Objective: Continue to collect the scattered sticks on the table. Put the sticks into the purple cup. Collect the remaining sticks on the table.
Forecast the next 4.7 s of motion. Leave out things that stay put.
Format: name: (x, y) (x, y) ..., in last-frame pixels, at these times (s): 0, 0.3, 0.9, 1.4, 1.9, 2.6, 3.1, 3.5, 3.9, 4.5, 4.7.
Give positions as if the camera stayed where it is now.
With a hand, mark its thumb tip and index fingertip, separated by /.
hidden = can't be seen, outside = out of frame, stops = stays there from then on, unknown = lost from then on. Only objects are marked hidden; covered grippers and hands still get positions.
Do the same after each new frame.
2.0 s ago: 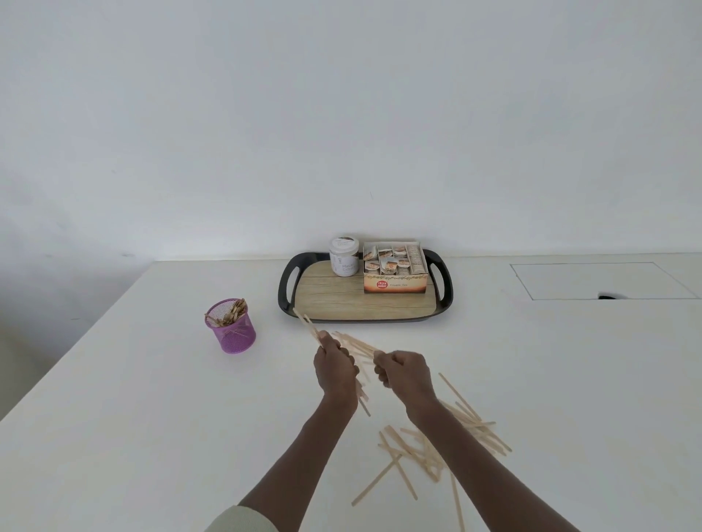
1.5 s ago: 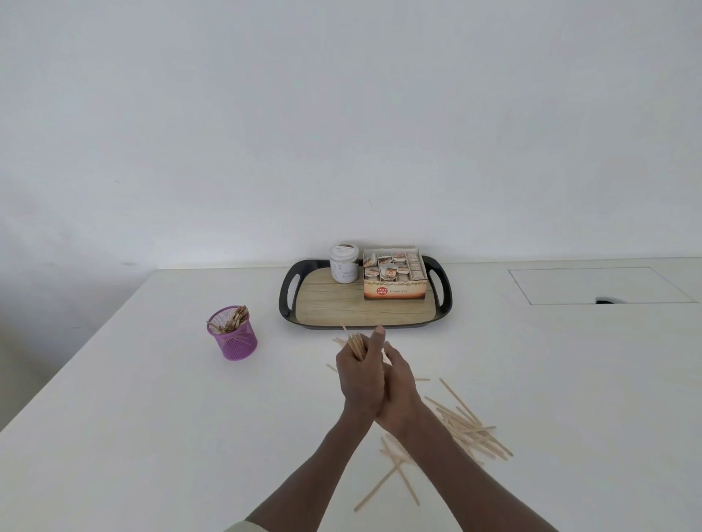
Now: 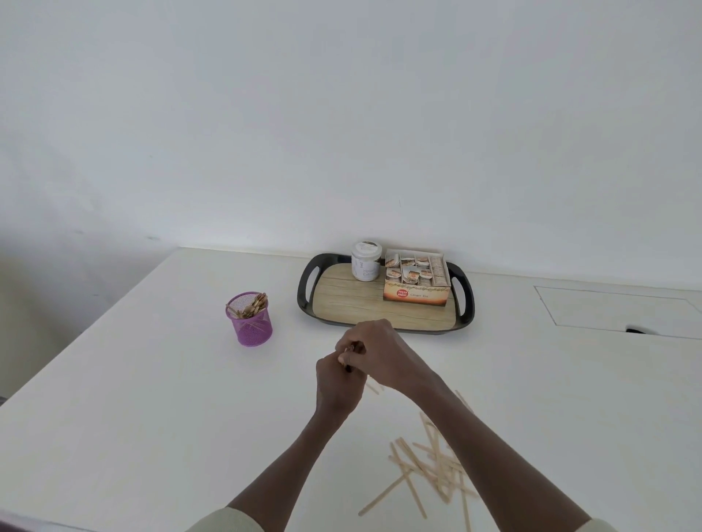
bunch of wooden stir sticks: (349, 356) (340, 358) (296, 304) (240, 290) (243, 301) hidden hidden hidden hidden hidden hidden
left hand: (356, 361)/(363, 371) (350, 361)/(344, 373) (327, 383)/(307, 363) (328, 388)/(310, 371) (327, 386)/(310, 369) (324, 384)/(309, 367) (322, 386)/(308, 369) (326, 389)/(318, 373) (337, 387)/(347, 378) (366, 357)/(380, 350) (356, 354)/(363, 348)
right hand: (344, 356)/(338, 350) (348, 347)/(338, 352) (305, 289)/(299, 291) (256, 276)/(252, 288) (260, 286)/(259, 296) (373, 343)/(393, 345) (360, 365)/(372, 364) (379, 371)/(379, 374) (382, 373)/(385, 376) (377, 360)/(386, 372) (394, 350)/(390, 347)

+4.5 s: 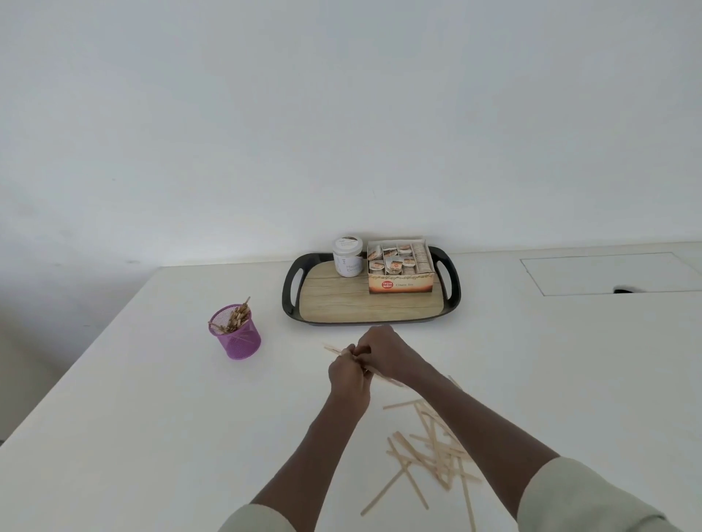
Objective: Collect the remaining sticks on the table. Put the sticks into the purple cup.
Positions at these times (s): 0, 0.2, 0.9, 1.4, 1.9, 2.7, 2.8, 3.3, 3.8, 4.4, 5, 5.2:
bunch of wooden stir sticks: (362, 364) (362, 369) (376, 408) (393, 410) (398, 388) (399, 344) (399, 342) (407, 344) (383, 352) (345, 360) (260, 310) (223, 304)
left hand: (354, 356)/(367, 347) (344, 355)/(350, 347) (362, 379)/(374, 378) (377, 366)/(397, 380) (374, 354)/(400, 367) (421, 333)/(424, 368) (415, 329)/(425, 365) (435, 332)/(435, 360) (400, 352)/(397, 372) (355, 364)/(351, 376) (328, 400)/(309, 379) (329, 408)/(313, 391)
right hand: (365, 358)/(374, 369) (380, 345)/(376, 343) (454, 415)/(463, 412) (438, 383)/(438, 387) (407, 372)/(396, 369) (427, 347)/(391, 347) (430, 349)/(394, 344) (431, 332)/(403, 343) (387, 326)/(383, 325) (351, 351)/(343, 355) (270, 297)/(264, 300) (236, 285)/(232, 287)

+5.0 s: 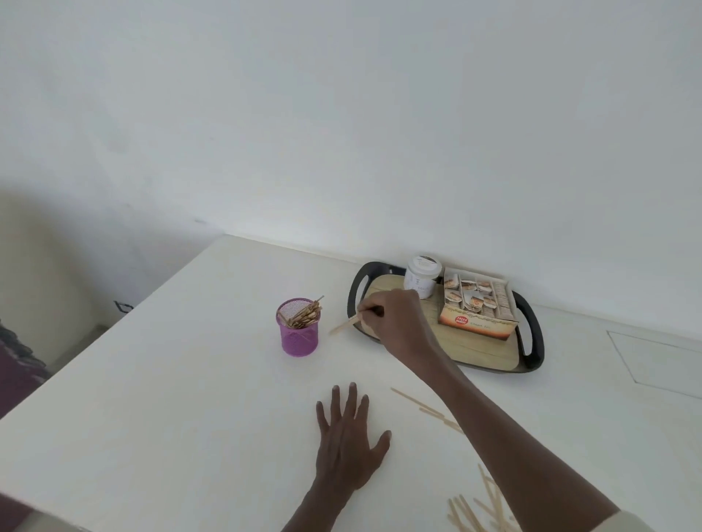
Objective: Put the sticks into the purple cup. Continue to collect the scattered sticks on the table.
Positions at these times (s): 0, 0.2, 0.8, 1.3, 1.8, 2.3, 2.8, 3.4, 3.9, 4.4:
bunch of wooden stir sticks: (350, 321) (309, 302) (295, 309) hidden hidden hidden hidden hidden hidden hidden
bunch of wooden stir sticks: (483, 511) (483, 511) (483, 511) (483, 511) (483, 511) (483, 511) (483, 511) (481, 507) (478, 474) (486, 467)
left hand: (388, 434)/(366, 401) (387, 443)/(367, 415) (390, 449)/(369, 420) (377, 433)/(368, 407) (423, 407)/(426, 386) (425, 420)/(424, 424) (409, 458)/(416, 451) outside/(467, 476) (463, 491)/(465, 477) (448, 477)/(448, 479)
right hand: (365, 311)/(358, 312) (330, 287)/(324, 288) (305, 301)/(303, 305) (336, 297)/(335, 303) (469, 370)/(470, 378) (475, 447)/(483, 428) (531, 453)/(536, 461) outside/(542, 503) (521, 492)/(533, 486) (514, 482)/(527, 486)

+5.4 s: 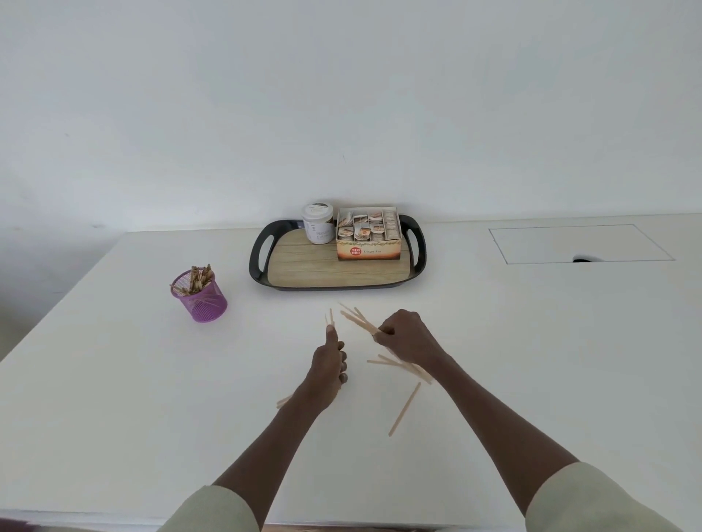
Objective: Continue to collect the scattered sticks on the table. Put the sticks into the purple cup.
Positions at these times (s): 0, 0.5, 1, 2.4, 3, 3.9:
bunch of wooden stir sticks: (371, 330) (341, 329) (337, 326) (346, 299) (305, 297) (249, 309)
left hand: (332, 328)/(346, 348) (340, 320)/(365, 323) (316, 300)/(336, 314) (371, 283)/(363, 290) (323, 286)/(331, 295) (265, 304)/(252, 322)
right hand: (380, 338)/(396, 347) (359, 332)/(361, 345) (371, 318)/(362, 339) (358, 278)/(338, 294) (321, 285)/(295, 295) (236, 300)/(226, 302)

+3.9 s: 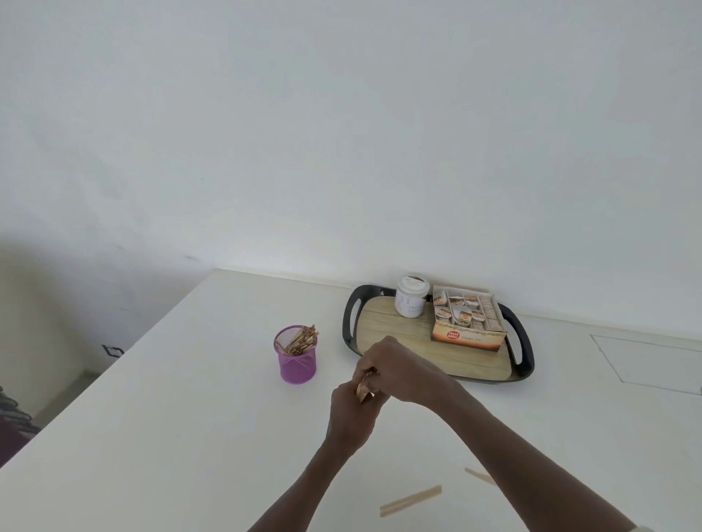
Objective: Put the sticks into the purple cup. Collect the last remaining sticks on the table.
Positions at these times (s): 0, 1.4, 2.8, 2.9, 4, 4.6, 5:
bunch of wooden stir sticks: (364, 388) (300, 328) hidden hidden hidden hidden hidden
small bunch of wooden stir sticks: (480, 476) hidden (539, 493) (542, 492) (516, 467) (529, 515) (547, 517)
left hand: (386, 388)/(373, 408) (375, 394)/(370, 392) (436, 478)/(432, 476) (439, 482)/(437, 477) (470, 429)/(487, 434) outside/(520, 513) (523, 521)/(522, 521)
right hand: (368, 382)/(355, 381) (319, 308)/(317, 316) (538, 494)/(532, 487) (540, 487)/(535, 489) (515, 448)/(518, 457) (590, 511)/(585, 503) (586, 515)/(600, 510)

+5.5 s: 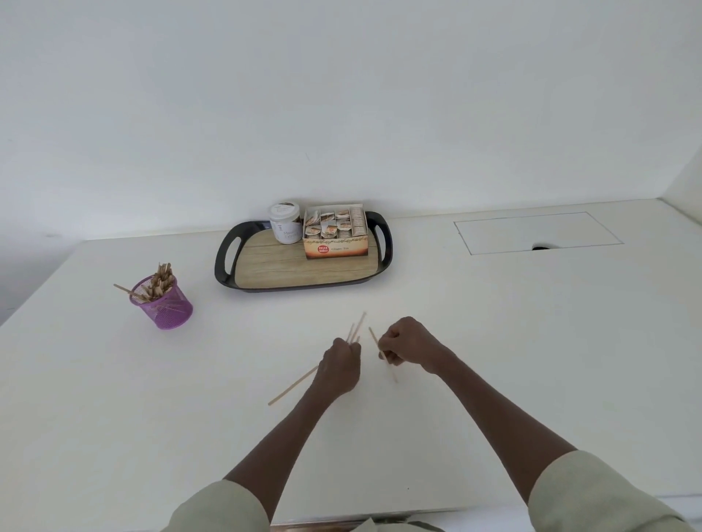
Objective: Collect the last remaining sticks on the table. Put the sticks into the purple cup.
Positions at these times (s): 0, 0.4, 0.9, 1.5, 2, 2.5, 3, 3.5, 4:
small bunch of wooden stir sticks: (347, 351) (308, 352) (254, 354) (254, 351) (253, 318) (259, 272) (250, 278) (229, 297) (199, 309)
left hand: (350, 344)/(348, 359) (304, 311)/(330, 345) (249, 324)/(256, 340) (230, 305)/(256, 333) (247, 276)/(245, 304) (269, 250)/(272, 285) (275, 263)/(271, 292) (252, 294)/(237, 315) (224, 308)/(216, 318)
right hand: (387, 347)/(389, 357) (319, 331)/(322, 340) (316, 371)/(314, 369) (273, 337)/(277, 347) (282, 314)/(257, 331) (290, 271)/(262, 269) (268, 263)/(251, 280) (214, 291)/(210, 268) (197, 284)/(192, 291)

